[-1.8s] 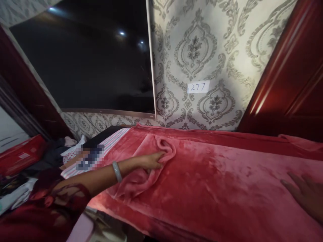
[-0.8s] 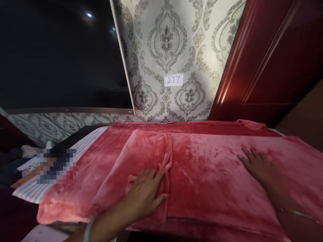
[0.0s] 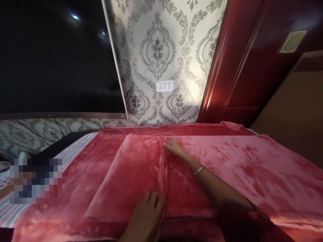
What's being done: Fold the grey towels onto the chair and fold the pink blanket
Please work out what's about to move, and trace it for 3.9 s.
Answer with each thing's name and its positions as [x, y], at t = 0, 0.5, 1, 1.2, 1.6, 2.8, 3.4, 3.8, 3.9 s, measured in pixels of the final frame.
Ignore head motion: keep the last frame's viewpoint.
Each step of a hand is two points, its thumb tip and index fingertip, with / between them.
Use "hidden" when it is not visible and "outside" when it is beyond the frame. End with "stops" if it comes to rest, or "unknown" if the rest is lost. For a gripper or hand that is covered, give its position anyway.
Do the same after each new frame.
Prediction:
pink fleece blanket: [207, 172] [209, 170] [209, 171] [210, 171] [207, 170] [204, 169] [212, 167] stops
left hand: [153, 223]/[165, 194] [165, 193]/[175, 183] [179, 204]/[186, 194] [158, 183]/[165, 172] [145, 146]/[143, 138] stops

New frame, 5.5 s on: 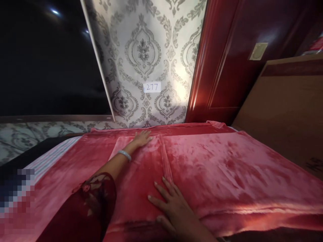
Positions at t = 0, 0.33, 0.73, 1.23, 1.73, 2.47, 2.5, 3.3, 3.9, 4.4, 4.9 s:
left hand: [150, 139]/[149, 133] [135, 144]/[133, 139] [119, 146]/[120, 148] [116, 168]/[118, 164] [113, 170]/[119, 165] [111, 173]/[118, 165] [112, 173]/[119, 166] [111, 172]/[117, 165] [116, 166]/[116, 163] unknown
right hand: [159, 221]/[148, 198] [158, 219]/[148, 197] [158, 218]/[149, 198] [160, 214]/[152, 195] [161, 154]/[161, 146] [163, 158]/[163, 152] [163, 158]/[163, 152] [162, 158]/[161, 151] [160, 155]/[160, 147] stops

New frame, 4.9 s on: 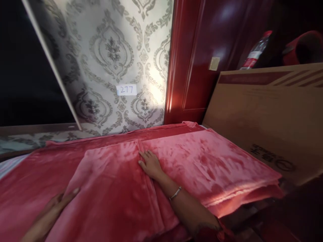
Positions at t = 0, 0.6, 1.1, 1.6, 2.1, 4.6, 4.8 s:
pink fleece blanket: [173, 172] [173, 172] [173, 172] [176, 175] [178, 172] [178, 181] [180, 201]
left hand: [80, 188]/[82, 186] [83, 189]/[84, 186] [82, 185]/[84, 183] [80, 188]/[77, 181] [127, 213]/[129, 185] [107, 148]/[106, 144] [69, 129]/[69, 133]
right hand: [139, 162]/[139, 153] [139, 163]/[139, 154] [139, 162]/[140, 151] [143, 167]/[142, 151] [146, 195]/[144, 169] [96, 221]/[94, 193] [10, 230]/[22, 191]

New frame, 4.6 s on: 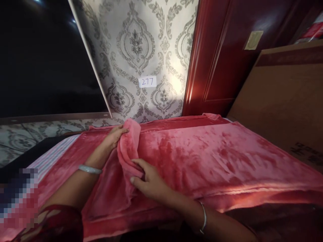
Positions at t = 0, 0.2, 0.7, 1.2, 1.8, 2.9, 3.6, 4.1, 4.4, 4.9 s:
pink fleece blanket: [194, 160] [196, 160] [169, 163] [184, 159] [187, 158] [182, 160] [184, 162] [182, 162] [182, 162] [174, 156]
left hand: [133, 132]/[132, 129] [107, 115]/[107, 118] [81, 118]/[75, 122] unknown
right hand: [130, 180]/[127, 162] [88, 171]/[89, 152] [51, 182]/[62, 158] [127, 192]/[128, 179] [137, 193]/[137, 180] unknown

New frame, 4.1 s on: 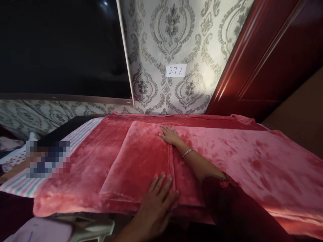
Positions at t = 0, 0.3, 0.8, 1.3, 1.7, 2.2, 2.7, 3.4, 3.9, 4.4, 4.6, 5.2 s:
pink fleece blanket: [213, 165] [213, 165] [200, 155] [189, 153] [153, 150] [156, 151] stops
left hand: [168, 211]/[179, 194] [126, 177]/[128, 164] [117, 159]/[117, 155] [121, 167]/[127, 154] [62, 151]/[69, 145] [108, 167]/[111, 151] unknown
right hand: [159, 134]/[160, 128] [161, 130]/[159, 126] [161, 132]/[157, 129] [161, 127]/[160, 126] [129, 114]/[128, 112] [147, 131]/[145, 124] [186, 152]/[184, 142] [254, 164]/[255, 157] [254, 163]/[255, 156] [252, 163]/[253, 154] [250, 158]/[251, 149] [224, 129]/[225, 125]

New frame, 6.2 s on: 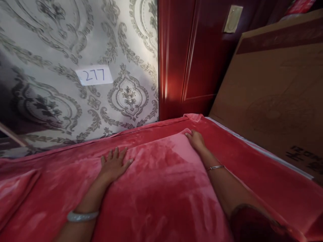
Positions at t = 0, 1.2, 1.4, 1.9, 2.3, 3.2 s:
pink fleece blanket: [88, 202] [80, 196] [80, 201] [72, 230] outside outside
left hand: [131, 158]/[125, 149] [132, 155]/[125, 146] [132, 154]/[125, 146] [133, 151]/[126, 145] [138, 157]/[132, 145] outside/[182, 214]
right hand: [186, 134]/[188, 134] [196, 138]/[199, 143] [202, 148]/[204, 149] [227, 169]/[231, 170] [241, 181]/[242, 179] [240, 191]/[241, 184]

